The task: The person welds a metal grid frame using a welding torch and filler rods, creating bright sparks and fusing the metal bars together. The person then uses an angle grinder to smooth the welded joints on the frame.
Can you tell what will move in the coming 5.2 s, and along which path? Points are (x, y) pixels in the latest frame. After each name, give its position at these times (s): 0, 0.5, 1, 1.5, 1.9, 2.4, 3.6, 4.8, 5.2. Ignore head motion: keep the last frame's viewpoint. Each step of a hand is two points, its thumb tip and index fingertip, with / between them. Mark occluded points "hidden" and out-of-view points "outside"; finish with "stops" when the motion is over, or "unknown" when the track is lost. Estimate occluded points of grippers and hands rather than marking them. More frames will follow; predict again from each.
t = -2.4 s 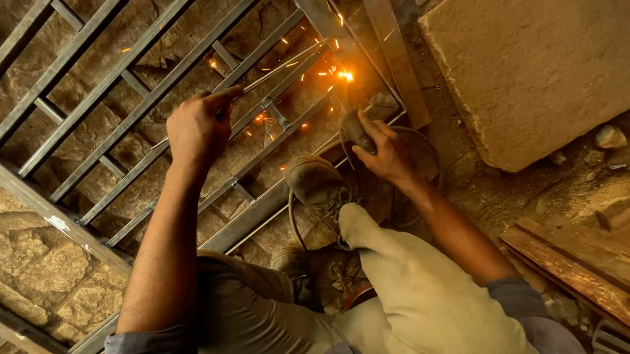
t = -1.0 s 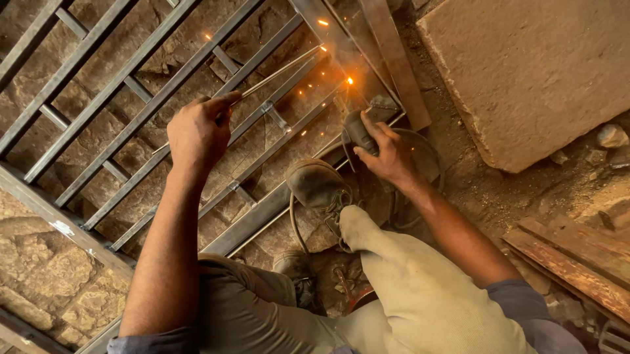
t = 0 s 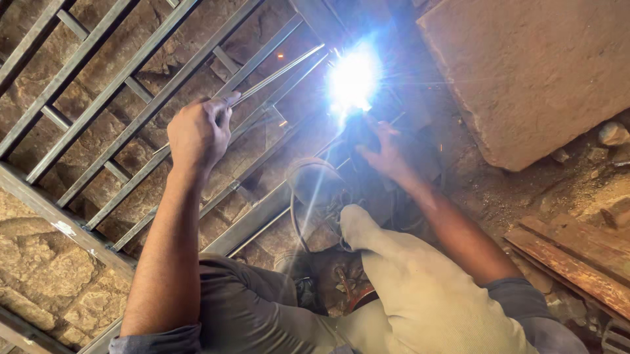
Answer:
black welding electrode holder: (360, 130) (360, 128) (361, 131) (387, 81) (333, 113) (339, 104) (340, 100) stops
thin spare welding rods: (262, 84) (260, 84) (261, 85) (237, 66) (232, 66) (233, 74) (234, 77) (230, 85) (232, 81)
left hand: (229, 110)/(235, 95) (228, 110)/(238, 95) (230, 111)/(236, 96) (208, 99)/(213, 79) (207, 96)/(212, 79) (205, 103)/(212, 87) (208, 106)/(214, 93) (213, 105)/(211, 94) (211, 104)/(212, 97)
right hand: (358, 148)/(365, 114) (360, 151)/(369, 111) (359, 148)/(366, 118) (372, 140)/(382, 88) (350, 148)/(346, 103) (353, 140)/(351, 95) (354, 137)/(352, 91) stops

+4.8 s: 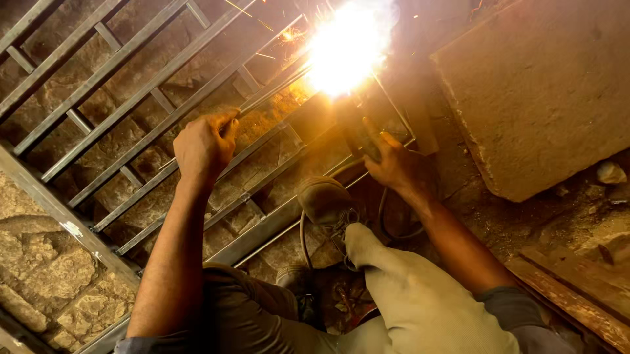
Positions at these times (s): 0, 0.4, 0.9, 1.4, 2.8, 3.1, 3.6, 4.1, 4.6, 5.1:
black welding electrode holder: (354, 126) (357, 125) (358, 129) hidden (359, 129) (360, 127) (361, 129) (354, 126) (342, 92) (334, 86)
thin spare welding rods: (254, 104) (256, 101) (254, 103) hidden (257, 103) (257, 104) (257, 102) (254, 103) (245, 95) (241, 97)
left hand: (236, 122)/(235, 112) (234, 121)/(235, 114) (234, 122)/(233, 112) (232, 119)/(235, 105) (235, 124)/(237, 117) (236, 122)/(236, 115) (234, 122)/(232, 114) (233, 122)/(233, 113) (225, 119)/(223, 109) (221, 118)/(221, 110)
right hand: (366, 157)/(368, 118) (367, 160)/(369, 117) (368, 159)/(372, 120) (367, 159)/(370, 117) (368, 160)/(368, 118) (369, 159)/(371, 118) (371, 158)/(371, 121) (368, 161)/(365, 121) (357, 128)/(355, 86) (347, 122)/(345, 78)

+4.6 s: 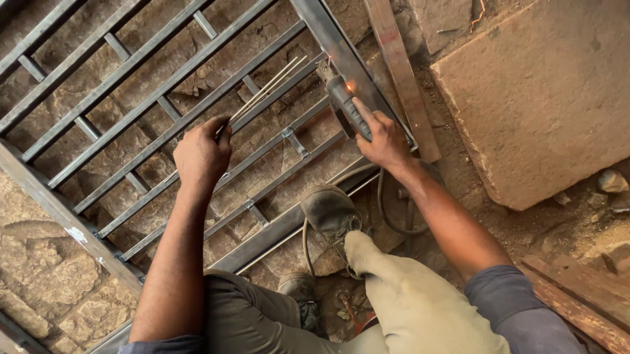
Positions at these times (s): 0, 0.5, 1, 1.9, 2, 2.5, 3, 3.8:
right hand: (360, 136)/(358, 96) (350, 131)/(348, 87) (352, 125)/(349, 84) stops

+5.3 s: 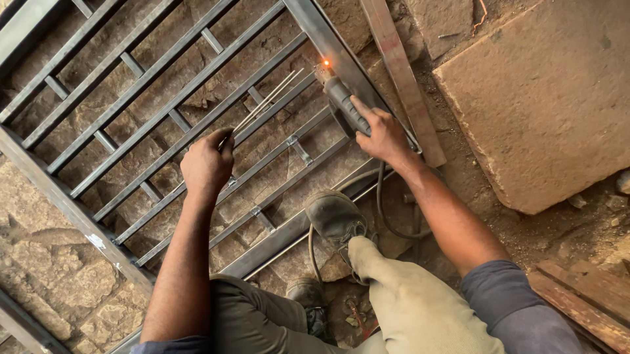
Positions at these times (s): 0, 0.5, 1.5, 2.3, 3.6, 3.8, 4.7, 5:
black welding electrode holder: (344, 102) (342, 100) (376, 104) (483, 112) (407, 94) (358, 89) (338, 100) (339, 102)
thin spare welding rods: (248, 120) (248, 120) (246, 119) (244, 117) (238, 116) stops
left hand: (233, 137)/(231, 131) (233, 140)/(230, 131) (232, 138)/(230, 130) (225, 142)/(223, 133) (222, 139)/(220, 131) (221, 139)/(218, 131) stops
right hand: (360, 134)/(354, 93) (361, 134)/(356, 95) (391, 105)/(371, 108) (471, 124)/(483, 95) (408, 107)/(412, 75) (363, 123)/(373, 77) (351, 128)/(349, 89) (350, 123)/(350, 99)

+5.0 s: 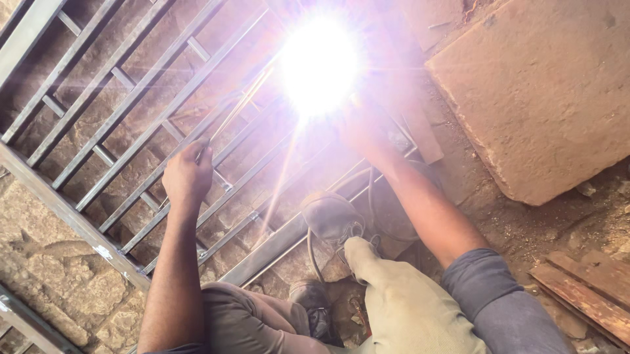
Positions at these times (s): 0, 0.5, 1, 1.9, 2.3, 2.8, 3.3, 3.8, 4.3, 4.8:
black welding electrode holder: (329, 102) (331, 106) (328, 97) (332, 103) (314, 128) (378, 115) (363, 135) (424, 109) (332, 162) (329, 163)
thin spare welding rods: (224, 125) (224, 124) (222, 124) (223, 123) (207, 115) (207, 115) (172, 115) (102, 159) (141, 139) (162, 128)
thin welding rod: hidden hidden hidden hidden hidden (226, 86) (176, 99) (114, 135) (154, 154) (161, 164)
left hand: (209, 149)/(205, 139) (210, 146)/(205, 139) (208, 146)/(205, 139) (207, 147)/(204, 139) (196, 142)/(191, 138) (196, 139)/(195, 160) (177, 129)/(183, 143) (116, 138)/(134, 146) (204, 137)/(205, 132) (230, 142)/(229, 136)
right hand: (342, 122)/(341, 97) (335, 115)/(334, 88) (343, 128)/(336, 88) (337, 111)/(331, 90) (328, 154)/(328, 115) (428, 118)/(371, 111) (387, 151)/(355, 124) (441, 114)/(415, 106) (356, 188)/(326, 163) (350, 192)/(325, 169)

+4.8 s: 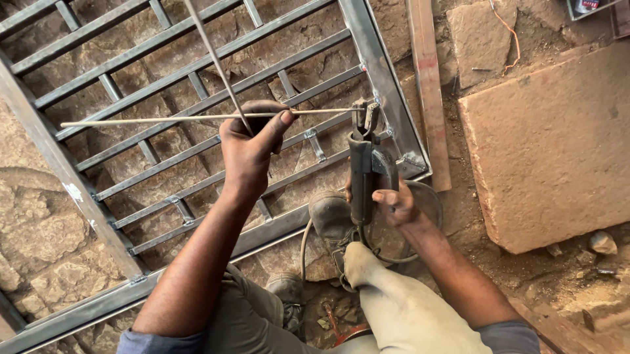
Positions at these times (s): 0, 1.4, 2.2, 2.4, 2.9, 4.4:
black welding electrode holder: (362, 165) (398, 148) (383, 148) (380, 156) (381, 162) (379, 168)
thin spare welding rods: (224, 81) (185, 76) (217, 108) (218, 110) stops
thin welding rod: (211, 117) (328, 75) (327, 94) (323, 100) (325, 106) (323, 115)
left hand: (288, 117)/(285, 110) (217, 100)/(248, 109) (207, 118)/(219, 104) (208, 125)/(220, 107) (210, 125)/(221, 110) (211, 125)/(223, 112)
right hand: (379, 199)/(354, 170) (383, 171)/(389, 134) (366, 180)/(390, 127) (363, 184)/(384, 134) (364, 191)/(385, 140) (365, 196)/(384, 145)

